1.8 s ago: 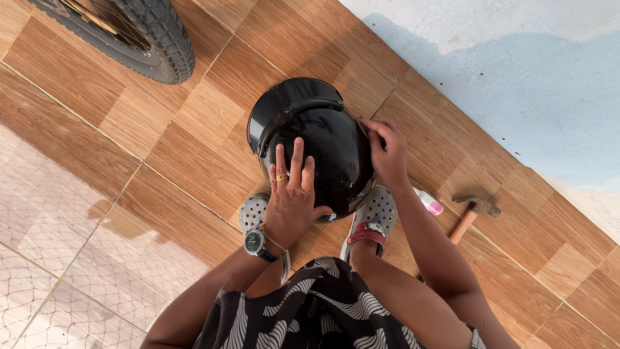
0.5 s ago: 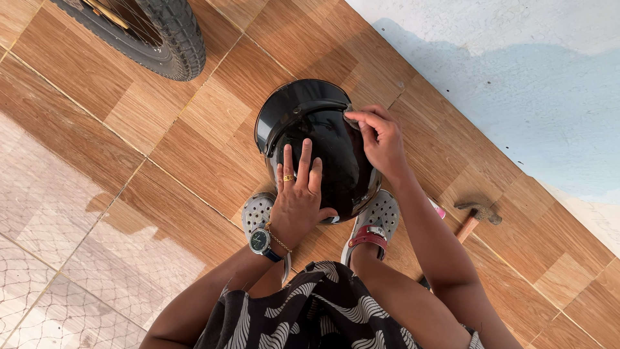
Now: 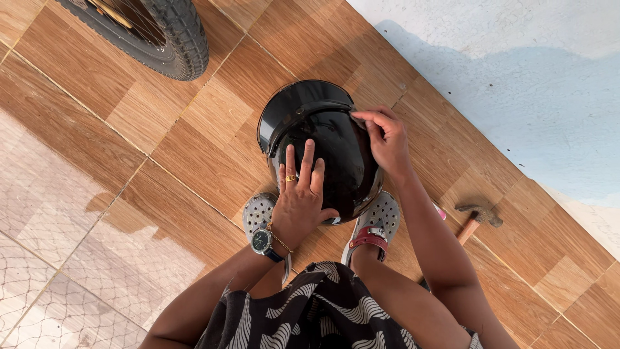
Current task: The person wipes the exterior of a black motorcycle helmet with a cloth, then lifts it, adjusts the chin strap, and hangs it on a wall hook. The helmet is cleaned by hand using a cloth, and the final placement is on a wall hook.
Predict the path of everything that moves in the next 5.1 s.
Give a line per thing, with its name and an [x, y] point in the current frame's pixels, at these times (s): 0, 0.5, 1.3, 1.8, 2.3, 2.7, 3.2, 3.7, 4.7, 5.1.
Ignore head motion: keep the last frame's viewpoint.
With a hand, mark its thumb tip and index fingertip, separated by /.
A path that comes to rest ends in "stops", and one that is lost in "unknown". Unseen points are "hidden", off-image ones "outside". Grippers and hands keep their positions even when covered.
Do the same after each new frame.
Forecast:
small gray cloth: [356, 115] [368, 132] [381, 157] [385, 181] [386, 175] [376, 184] [372, 185] [380, 181] [358, 184] [347, 190]
left hand: [339, 219]/[320, 160] [340, 218]/[320, 158] [329, 224]/[327, 157] [323, 220]/[329, 157] [318, 212]/[321, 145] stops
right hand: [366, 119]/[354, 115] [375, 136]/[366, 128] [383, 166]/[378, 154] [386, 186]/[384, 174] [385, 183]/[383, 171] [375, 189]/[372, 180] [370, 186]/[369, 182] [379, 184]/[379, 179] [357, 191]/[358, 187] [347, 198]/[347, 194]

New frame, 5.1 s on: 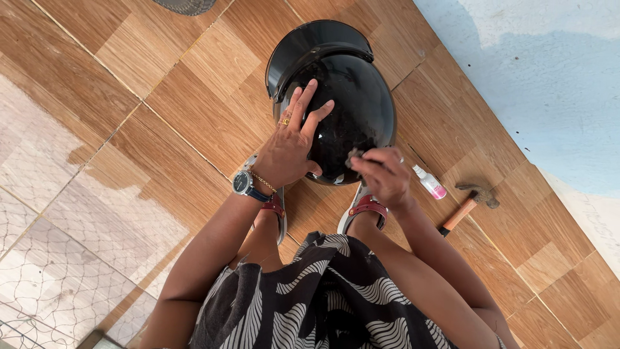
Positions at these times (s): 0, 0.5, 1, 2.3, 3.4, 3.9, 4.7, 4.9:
black motorcycle helmet: [332, 102] [331, 101] [325, 100] [321, 98] [333, 103] [336, 103] [320, 110] [321, 110]
small gray cloth: [354, 157] [349, 156] [339, 157] [309, 151] [301, 150] [333, 157] [343, 156] [328, 167]
left hand: [319, 175]/[331, 104] [321, 174]/[332, 101] [270, 149]/[291, 80] [275, 139]/[288, 84] [277, 95]/[274, 91] [274, 92]/[270, 86] [305, 135]/[304, 111] [304, 137]/[304, 111]
right hand: [352, 166]/[353, 162] [349, 166]/[348, 163] [341, 168]/[338, 163] [319, 163]/[307, 155] [319, 164]/[301, 151] [343, 166]/[326, 163] [341, 171]/[333, 164] [333, 178]/[324, 172]

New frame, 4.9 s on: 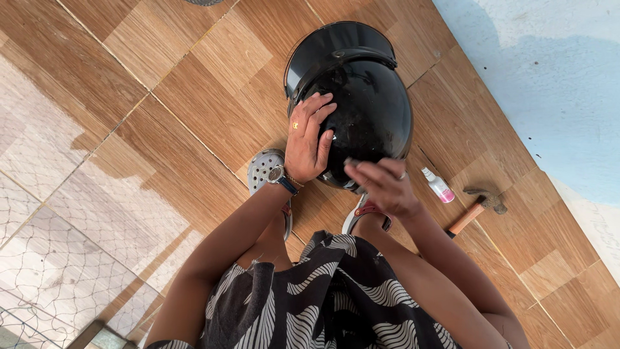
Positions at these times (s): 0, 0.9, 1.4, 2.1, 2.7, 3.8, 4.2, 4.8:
small gray cloth: [351, 163] [360, 146] [357, 151] [367, 149] [351, 162] [366, 150] stops
right hand: [354, 174]/[347, 167] [362, 158]/[355, 151] [361, 163]/[349, 156] [372, 162]/[362, 154] [354, 173]/[347, 166] [370, 166]/[360, 157] stops

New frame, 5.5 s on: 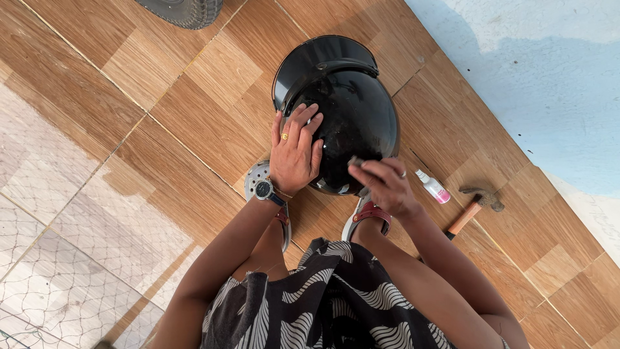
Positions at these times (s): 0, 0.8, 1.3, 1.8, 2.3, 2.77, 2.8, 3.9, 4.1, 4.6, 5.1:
small gray cloth: [355, 162] [349, 171] [358, 160] [362, 155] [372, 148] [378, 146] [378, 145] [358, 163] [363, 156] [371, 148] [376, 155]
left hand: [318, 140]/[318, 115] [330, 146]/[328, 120] stops
right hand: [361, 174]/[349, 170] [350, 182]/[346, 176] [359, 175]/[353, 168] [361, 167]/[357, 160] [375, 157]/[366, 151] [380, 158]/[373, 150] [384, 155]/[375, 146] [363, 174]/[354, 168] [367, 168]/[359, 162] [371, 162]/[365, 152] [378, 164]/[371, 158]

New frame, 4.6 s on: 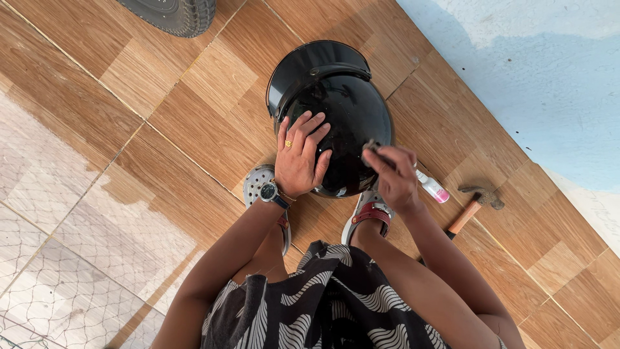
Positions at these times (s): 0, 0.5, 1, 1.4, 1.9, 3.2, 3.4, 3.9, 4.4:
small gray cloth: [370, 147] [376, 154] [383, 141] [372, 149] [377, 143] [360, 161] [379, 144] [384, 140] [388, 134]
right hand: [371, 161]/[364, 151] [378, 163]/[371, 157] [384, 152]/[378, 147] [377, 161]/[369, 158] [382, 157]/[375, 150] [367, 171]/[360, 163] [381, 157]/[375, 146] [385, 152]/[380, 140] [387, 146]/[383, 133]

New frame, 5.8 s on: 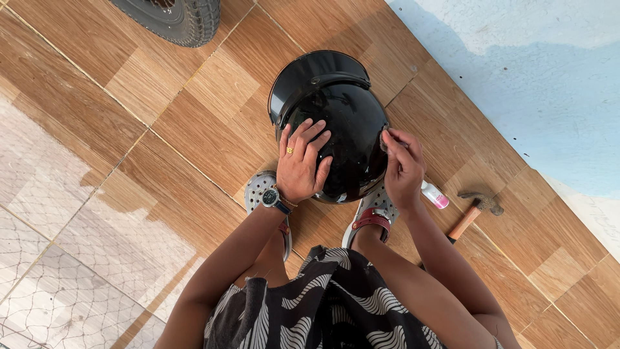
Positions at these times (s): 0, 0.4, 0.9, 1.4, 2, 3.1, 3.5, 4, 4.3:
black motorcycle helmet: [330, 126] [331, 125] [330, 126] [330, 127] [332, 128] [330, 129] [333, 124] [335, 105] [336, 105]
small gray cloth: [384, 136] [384, 132] [383, 131] [384, 131] [381, 141] [370, 155] [384, 145] [388, 112] [390, 91]
left hand: [329, 157]/[326, 133] [330, 157]/[326, 133] [330, 158]/[326, 133] [330, 157]/[326, 133] [331, 158]/[327, 134] [329, 159]/[325, 135] [277, 100]/[267, 89] [272, 82]/[275, 67] [274, 108]/[270, 94]
right hand: [387, 146]/[381, 135] [387, 145]/[381, 133] [388, 144]/[381, 132] [387, 145]/[381, 134] [381, 154]/[378, 142] [374, 170]/[369, 156] [384, 167]/[380, 147] [389, 140]/[386, 116] [400, 116]/[391, 97]

